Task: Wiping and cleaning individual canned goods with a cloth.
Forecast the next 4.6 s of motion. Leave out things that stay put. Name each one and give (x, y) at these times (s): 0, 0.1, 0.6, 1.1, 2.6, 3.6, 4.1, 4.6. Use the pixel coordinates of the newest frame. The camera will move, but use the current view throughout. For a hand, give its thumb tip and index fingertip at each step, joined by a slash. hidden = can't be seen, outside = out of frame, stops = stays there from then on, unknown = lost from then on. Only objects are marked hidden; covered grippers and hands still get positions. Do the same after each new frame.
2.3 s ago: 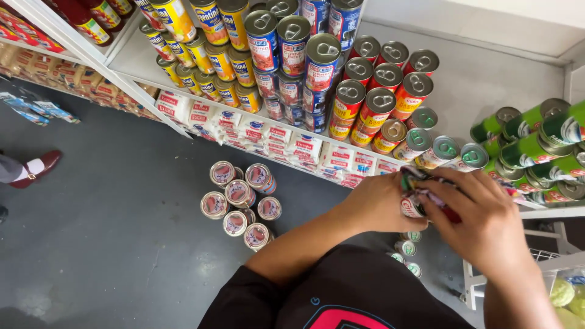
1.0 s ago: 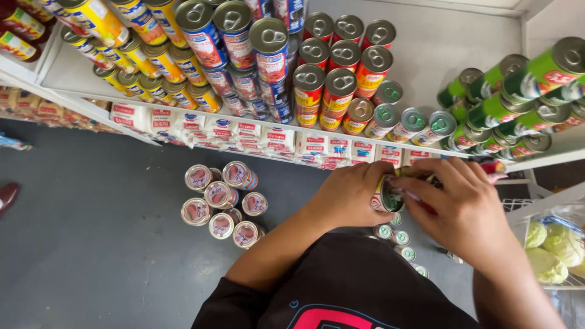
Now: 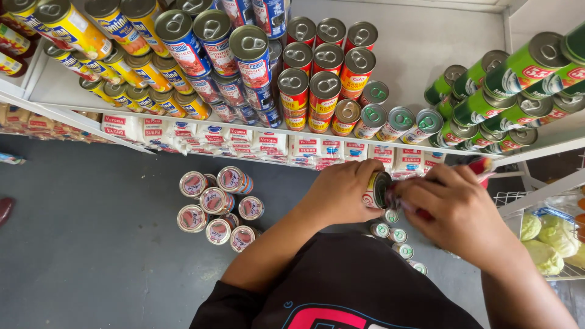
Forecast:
red patterned cloth: (430, 194) (432, 181) (428, 194) (427, 183) (431, 184) (398, 196) (385, 188) (401, 185)
white and yellow tuna can: (377, 190) (383, 194) (382, 191) (383, 192) (384, 196) (354, 173) (355, 162) (361, 180)
left hand: (383, 206)/(377, 168) (386, 209)/(382, 173) (383, 208)/(383, 167) (385, 209)/(383, 172) (387, 215)/(391, 175) (382, 188)/(362, 142) (359, 164)/(340, 132) (373, 191)/(358, 143)
right hand: (409, 204)/(402, 192) (407, 188)/(408, 188) (405, 212)/(413, 209) (405, 185)/(404, 176) (405, 209)/(409, 208) (374, 212)/(395, 186) (383, 207)/(381, 192) (391, 182)/(393, 162)

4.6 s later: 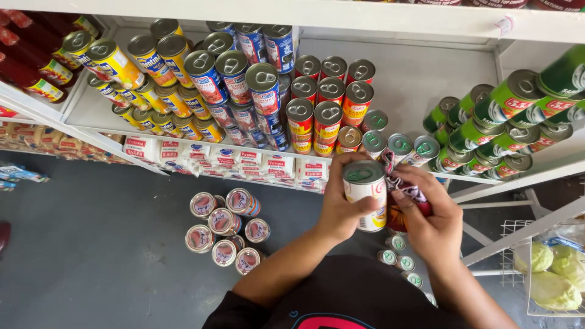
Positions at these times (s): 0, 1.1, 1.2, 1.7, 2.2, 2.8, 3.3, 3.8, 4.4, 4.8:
red patterned cloth: (404, 199) (411, 195) (389, 194) (398, 189) (399, 231) (404, 225) (386, 250) (400, 229) (403, 235) (404, 215)
white and yellow tuna can: (366, 194) (375, 191) (372, 171) (366, 188) (373, 195) (376, 184) (394, 196) (383, 191) (369, 175) (377, 184)
left hand: (377, 204)/(363, 160) (381, 190)/(369, 153) (376, 171)/(367, 142) (389, 190)/(376, 152) (404, 216)/(374, 167) (406, 204)/(384, 162) (418, 215)/(404, 172) (411, 208)/(392, 168) (395, 182)/(375, 151) (398, 201)/(388, 168)
right hand: (395, 197)/(395, 178) (404, 205)/(407, 181) (392, 217)/(389, 194) (391, 197)/(392, 180) (405, 206)/(398, 199) (411, 204)/(406, 197) (397, 220)/(389, 211) (405, 204)/(408, 179) (406, 220)/(408, 201) (398, 220)/(397, 204)

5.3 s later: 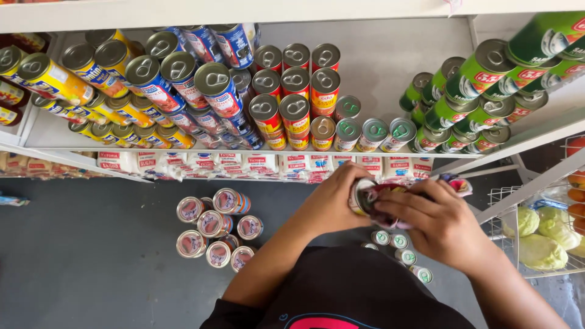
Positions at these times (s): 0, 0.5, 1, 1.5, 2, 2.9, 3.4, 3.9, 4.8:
red patterned cloth: (398, 206) (394, 204) (403, 208) (390, 199) (373, 218) (370, 211) (394, 211) (411, 200) (393, 123)
white and yellow tuna can: (364, 196) (366, 197) (367, 201) (357, 187) (350, 177) (342, 173) (344, 178) (371, 180) (382, 85)
left hand: (373, 220)/(366, 179) (372, 222)/(372, 183) (373, 225)/(374, 186) (378, 195)/(369, 162) (328, 153)/(350, 147) (314, 143)/(344, 152) (323, 144)/(340, 148) (378, 183)/(376, 140) (365, 91)/(385, 69)
right hand: (411, 222)/(382, 202) (391, 212)/(367, 204) (402, 212)/(385, 202) (386, 201)/(384, 189) (378, 241)/(363, 221) (378, 229)/(351, 217) (393, 207)/(377, 190) (394, 188)/(391, 163) (381, 104)/(389, 88)

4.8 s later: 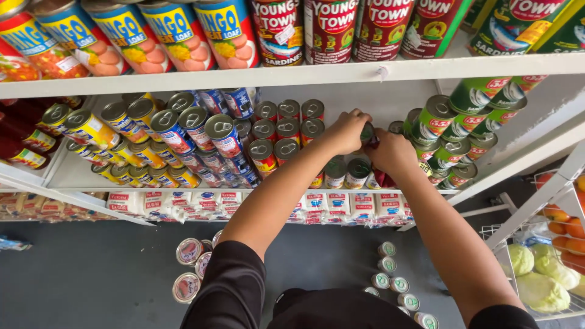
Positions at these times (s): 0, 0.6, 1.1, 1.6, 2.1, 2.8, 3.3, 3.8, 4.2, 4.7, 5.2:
red patterned cloth: (379, 164) (380, 165) (413, 191) (428, 284) (431, 285) (440, 271) (426, 218) (369, 242) (383, 247) (383, 245) (391, 242)
white and yellow tuna can: (367, 133) (357, 149) (355, 159) (352, 141) stops
white and yellow tuna can: (387, 249) (387, 249) (387, 249) (387, 249) (397, 249) (415, 241) (383, 232) (337, 224) (348, 232) (359, 233) (354, 231)
left hand: (354, 139)/(369, 121) (355, 166)/(359, 143) (353, 173)/(355, 147) (399, 276)/(395, 266) (389, 261)/(390, 239) (408, 254)/(411, 232) (376, 226)/(386, 214) (350, 255)/(348, 212) (359, 258)/(359, 224) (373, 262)/(372, 226) (360, 257)/(365, 219)
right hand: (367, 149)/(374, 136) (368, 151)/(375, 134) (400, 183)/(399, 163) (412, 269)/(419, 264) (398, 261)/(401, 258) (427, 251)/(424, 244) (416, 231)/(428, 194) (375, 246)/(350, 223) (397, 253)/(368, 233) (393, 255)/(368, 226) (383, 245)/(373, 228)

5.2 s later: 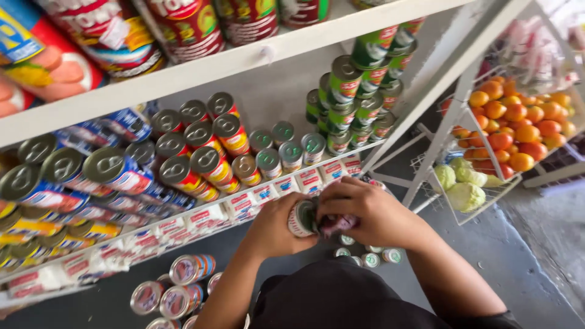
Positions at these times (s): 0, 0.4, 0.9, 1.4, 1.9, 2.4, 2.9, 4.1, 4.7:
red patterned cloth: (338, 222) (352, 210) (365, 231) (349, 216) (326, 240) (318, 221) (321, 240) (305, 234) (299, 219)
white and yellow tuna can: (303, 218) (325, 220) (336, 221) (330, 224) (304, 221) (308, 227) (300, 228) (293, 225) (285, 217)
left hand: (317, 241)/(311, 203) (341, 240)/(333, 206) (350, 246)/(348, 207) (344, 250)/(335, 203) (313, 244)/(298, 203) (314, 238)/(300, 207) (303, 242)/(291, 208) (300, 242)/(289, 206) (301, 239)/(285, 203)
right hand: (332, 227)/(318, 214) (349, 213)/(336, 201) (359, 232)/(346, 219) (348, 218)/(330, 205) (337, 251)/(301, 232) (327, 227)/(301, 203) (327, 246)/(302, 231) (319, 246)/(280, 235) (313, 236)/(280, 214)

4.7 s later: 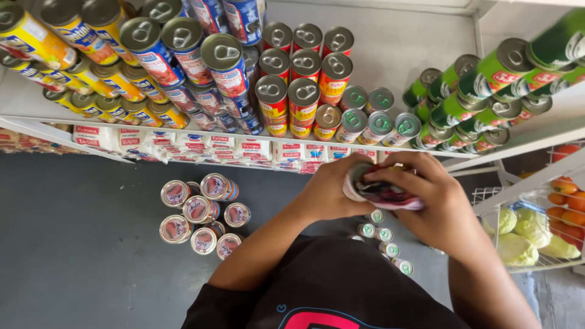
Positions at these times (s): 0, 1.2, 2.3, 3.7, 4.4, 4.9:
red patterned cloth: (388, 190) (381, 190) (380, 187) (378, 207) (371, 199) (370, 200)
white and yellow tuna can: (358, 182) (351, 161) (345, 166) (363, 168) (362, 176) (353, 174)
left hand: (371, 210)/(371, 168) (324, 133)/(351, 121) (331, 148)/(357, 136) (348, 140)/(376, 146) (349, 153)/(374, 167) (340, 152)/(360, 169)
right hand: (394, 212)/(374, 177) (383, 190)/(366, 177) (371, 202)/(369, 175) (375, 229)/(358, 203) (372, 215)/(349, 185) (360, 212)/(344, 193)

